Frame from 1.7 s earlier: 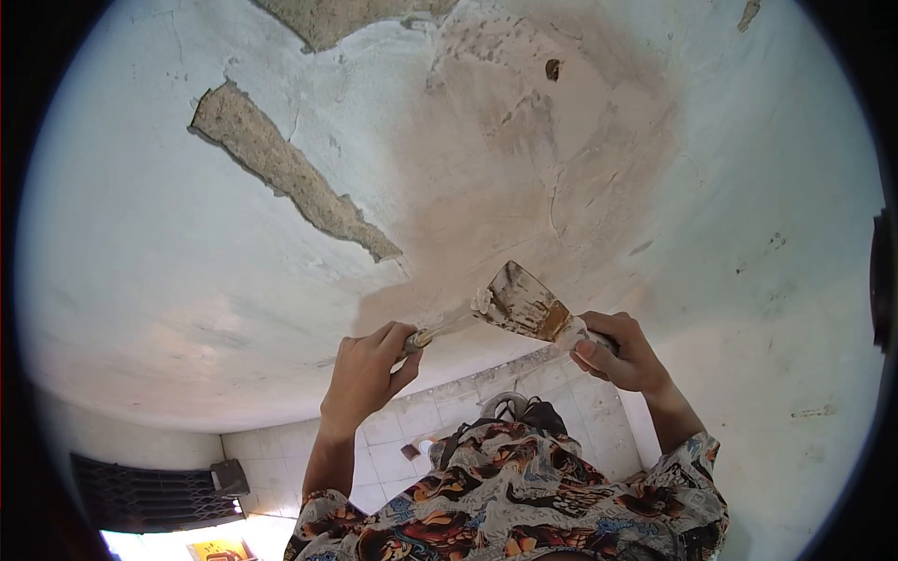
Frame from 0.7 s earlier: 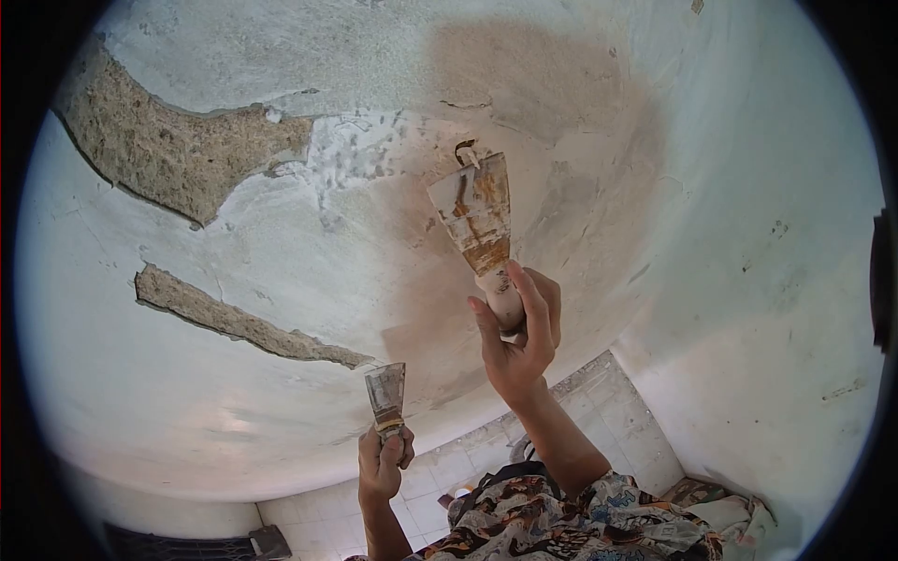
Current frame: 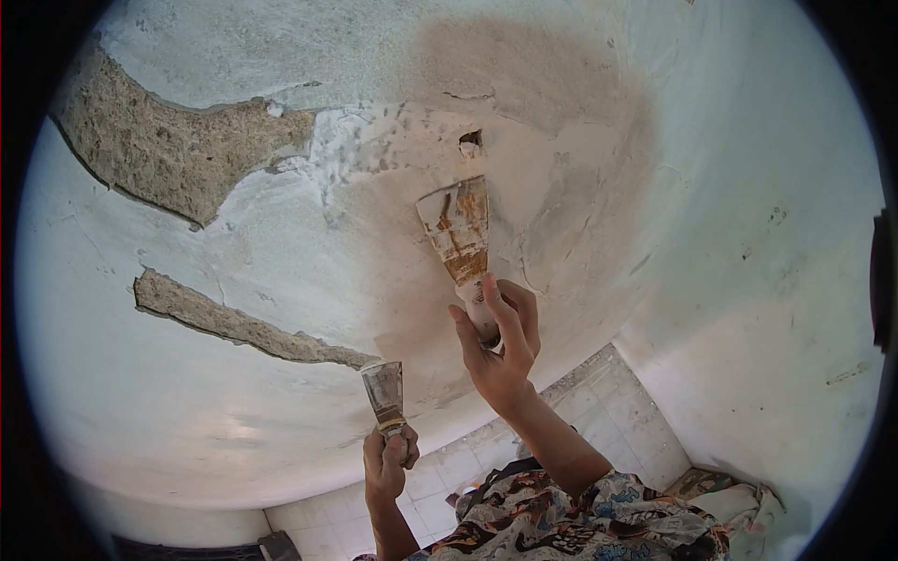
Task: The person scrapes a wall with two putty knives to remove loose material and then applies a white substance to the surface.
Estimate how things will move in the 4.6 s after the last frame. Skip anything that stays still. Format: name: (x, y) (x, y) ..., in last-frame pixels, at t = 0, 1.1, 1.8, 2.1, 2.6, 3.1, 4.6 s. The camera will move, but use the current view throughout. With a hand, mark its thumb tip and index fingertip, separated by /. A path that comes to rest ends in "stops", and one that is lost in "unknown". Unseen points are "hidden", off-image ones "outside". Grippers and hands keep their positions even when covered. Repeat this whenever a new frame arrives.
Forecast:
wide rusty putty knife with white handle: (466, 258) (473, 247) (496, 282) (487, 232) (506, 217) (495, 231) (546, 283)
narrow putty knife with gray and yellow handle: (389, 412) hidden (384, 422) (396, 423) (408, 413) (417, 417) (417, 442)
right hand: (459, 311)/(490, 275) (463, 309)/(496, 271) (491, 326)/(516, 295) (500, 293)/(517, 255) (536, 266)/(546, 230) (520, 276)/(534, 231) (563, 324)/(562, 304)

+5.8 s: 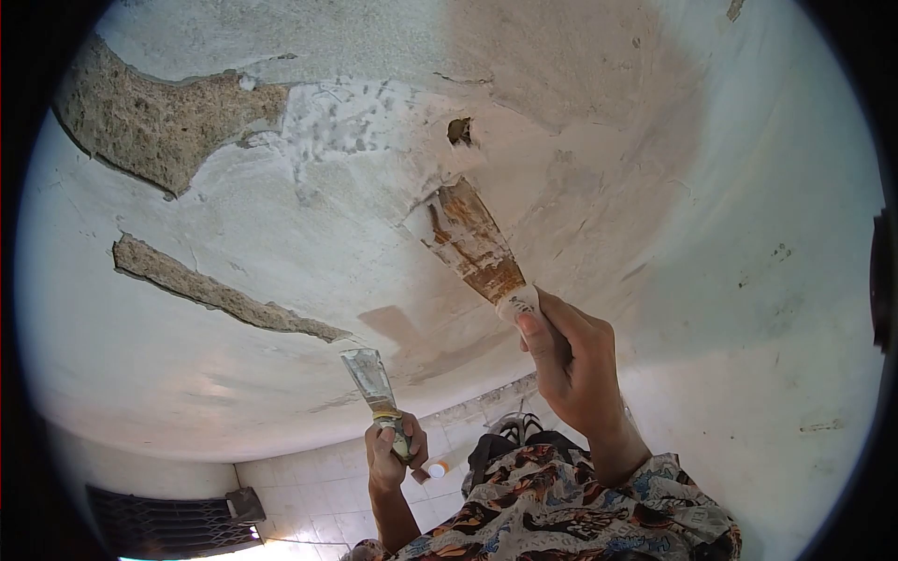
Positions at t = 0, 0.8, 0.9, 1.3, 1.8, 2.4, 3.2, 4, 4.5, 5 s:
wide rusty putty knife with white handle: (495, 276) (505, 289) (500, 288) (503, 275) (511, 272) (493, 267) (622, 187) (580, 110) (637, 113) (605, 243)
narrow putty knife with gray and yellow handle: (382, 404) (389, 405) (389, 406) (386, 407) (392, 401) (393, 406) (375, 423) (379, 443) (370, 440) (428, 431)
left hand: (383, 428)/(406, 431) (390, 429)/(416, 432) (391, 429)/(415, 432) (387, 428)/(412, 432) (389, 421)/(416, 427) (391, 427)/(418, 432) (377, 446)/(408, 448) (379, 464)/(410, 465) (374, 462)/(401, 465) (422, 462)/(446, 447)
right hand: (531, 320)/(521, 304) (535, 330)/(529, 319) (527, 329)/(522, 318) (530, 314)/(523, 304) (539, 314)/(532, 301) (532, 311)/(523, 299) (638, 238)/(653, 182) (622, 152)/(622, 129) (686, 144)/(685, 98) (661, 277)/(605, 295)

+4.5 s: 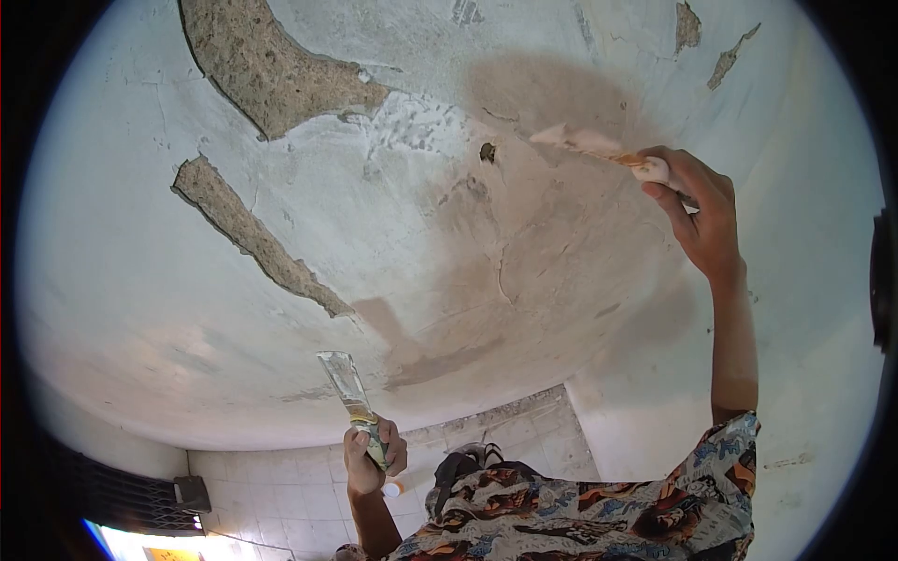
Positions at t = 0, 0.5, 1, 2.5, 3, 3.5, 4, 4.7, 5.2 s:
wide rusty putty knife with white handle: (617, 156) (584, 243) (541, 311) (535, 333) (556, 336) (616, 261) (584, 160) (619, 147) (543, 230)
narrow putty knife with gray and yellow handle: (358, 410) (418, 400) (433, 384) (419, 368) (444, 376) (435, 374) (406, 377) (399, 373) (385, 375)
left hand: (359, 430)/(382, 440) (410, 425)/(430, 420) (421, 424)/(442, 431) (416, 397)/(428, 397) (438, 399)/(429, 381) (430, 407)/(426, 396) (408, 405)/(415, 406) (400, 401)/(407, 403) (390, 398)/(399, 403)
right hand: (650, 179)/(654, 147) (624, 267)/(582, 288) (577, 344)/(534, 347) (559, 376)/(577, 340) (579, 374)/(595, 340) (644, 296)/(658, 257) (641, 174)/(634, 135) (669, 163)/(655, 122) (555, 282)/(575, 231)

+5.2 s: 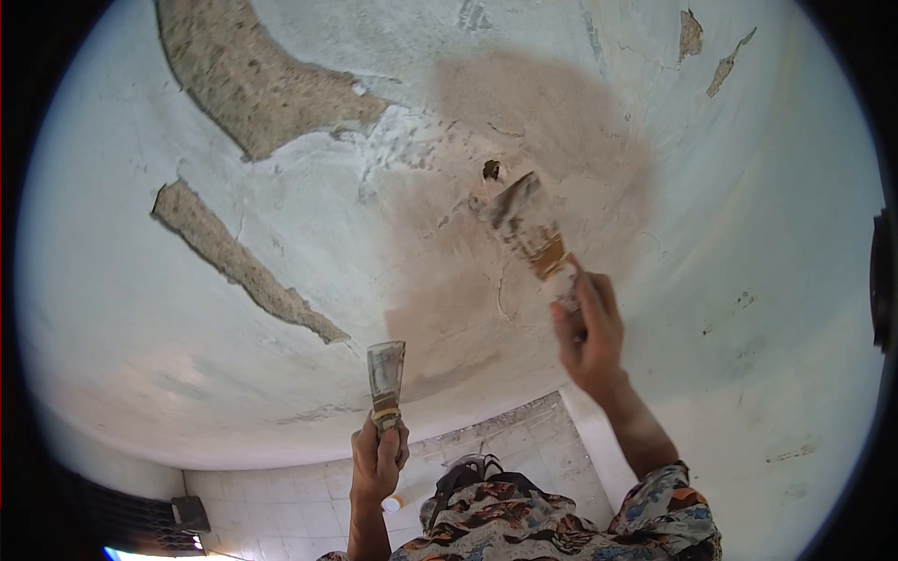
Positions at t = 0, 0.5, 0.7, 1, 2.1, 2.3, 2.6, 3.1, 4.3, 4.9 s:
wide rusty putty knife with white handle: (543, 250) (519, 263) (512, 236) (523, 254) (509, 268) (517, 340) (509, 299) (516, 294) (539, 305) (557, 315)
narrow putty knife with gray and yellow handle: (384, 401) (375, 399) (377, 398) (386, 395) (400, 391) (397, 389) (406, 389) (415, 388) (407, 386) (402, 381)
left hand: (390, 424)/(400, 428) (379, 419)/(390, 423) (379, 417)/(390, 422) (386, 411)/(397, 415) (397, 407)/(408, 413) (395, 407)/(406, 412) (400, 406)/(411, 413) (409, 409)/(416, 412) (405, 402)/(407, 413) (401, 398)/(407, 405)
right hand: (557, 302)/(577, 250) (516, 301)/(542, 260) (508, 284)/(537, 245) (516, 298)/(547, 263) (500, 317)/(533, 291) (503, 362)/(530, 343) (496, 333)/(524, 311) (498, 336)/(523, 315) (544, 329)/(527, 340) (552, 351)/(556, 333)

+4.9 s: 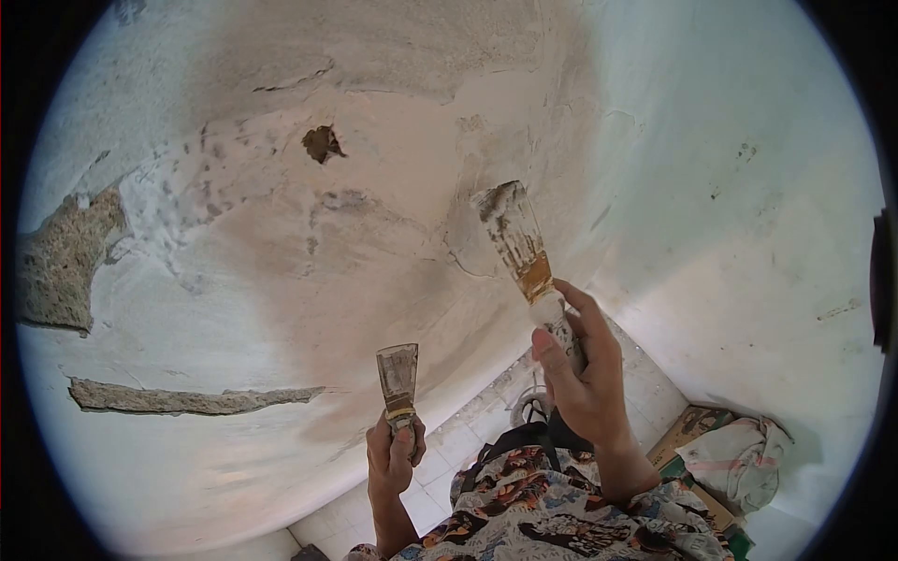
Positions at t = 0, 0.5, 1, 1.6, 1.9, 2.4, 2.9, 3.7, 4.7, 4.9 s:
wide rusty putty knife with white handle: (533, 275) (510, 278) (499, 276) (512, 300) (488, 296) (523, 361) (506, 388) (481, 402) (508, 387) (521, 388)
narrow putty knife with gray and yellow handle: (398, 403) (394, 407) (380, 417) (381, 428) (371, 432) (382, 431) (411, 455) (404, 446) (404, 447) (413, 441)
left hand: (403, 423)/(417, 422) (393, 429)/(411, 426) (382, 439)/(402, 436) (381, 450)/(402, 446) (372, 454)/(394, 447) (380, 460)/(405, 463) (402, 490)/(428, 502) (393, 471)/(419, 485) (391, 480)/(413, 492) (400, 474)/(420, 490)
right hand: (543, 329)/(542, 296) (524, 344)/(538, 290) (511, 339)/(524, 290) (521, 362)/(535, 323) (504, 356)/(522, 316) (553, 378)/(500, 399) (543, 399)/(491, 446) (509, 411)/(482, 445) (547, 393)/(501, 432) (558, 393)/(510, 428)

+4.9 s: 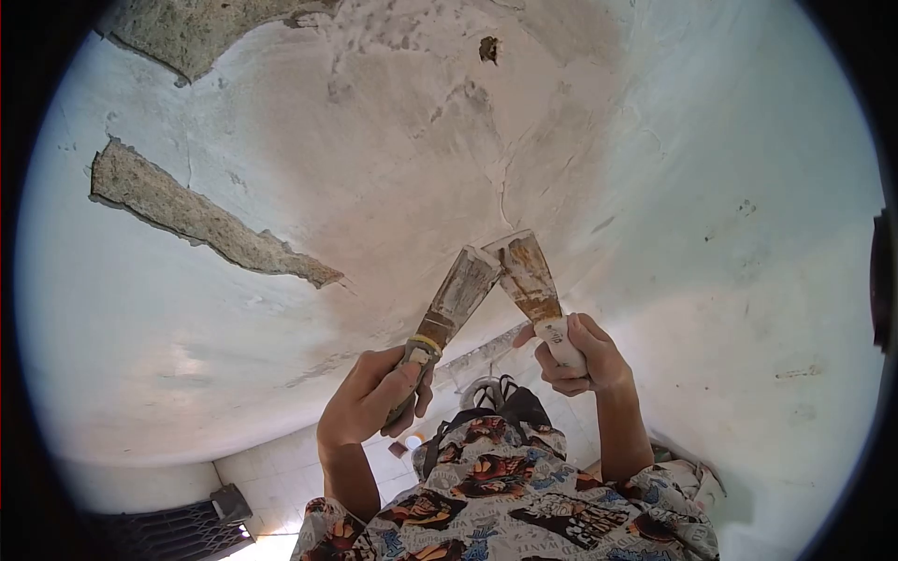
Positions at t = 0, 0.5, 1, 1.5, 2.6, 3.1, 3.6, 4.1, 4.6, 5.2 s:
wide rusty putty knife with white handle: (540, 304) (527, 326) (566, 314) (561, 290) (563, 135) (477, 164) (461, 158) (498, 175) (489, 155) (488, 199)
narrow putty knife with gray and yellow handle: (432, 332) (439, 314) (422, 300) (426, 310) (408, 302) (353, 296) (348, 299) (348, 309) (339, 320) (339, 315)
left hand: (411, 364)/(423, 389) (418, 344)/(425, 370) (414, 335)/(419, 346) (414, 343)/(418, 348) (398, 334)/(395, 341) (355, 317)/(373, 323) (347, 321)/(367, 330) (347, 331)/(367, 341) (340, 348)/(361, 355) (341, 342)/(361, 351)
right hand: (574, 311)/(519, 345) (557, 329)/(528, 352) (587, 348)/(575, 332) (585, 327)/(572, 309) (582, 180)/(606, 145) (465, 216)/(489, 185) (441, 213)/(460, 204) (473, 227)/(494, 226) (455, 216)/(475, 218) (473, 235)/(491, 236)

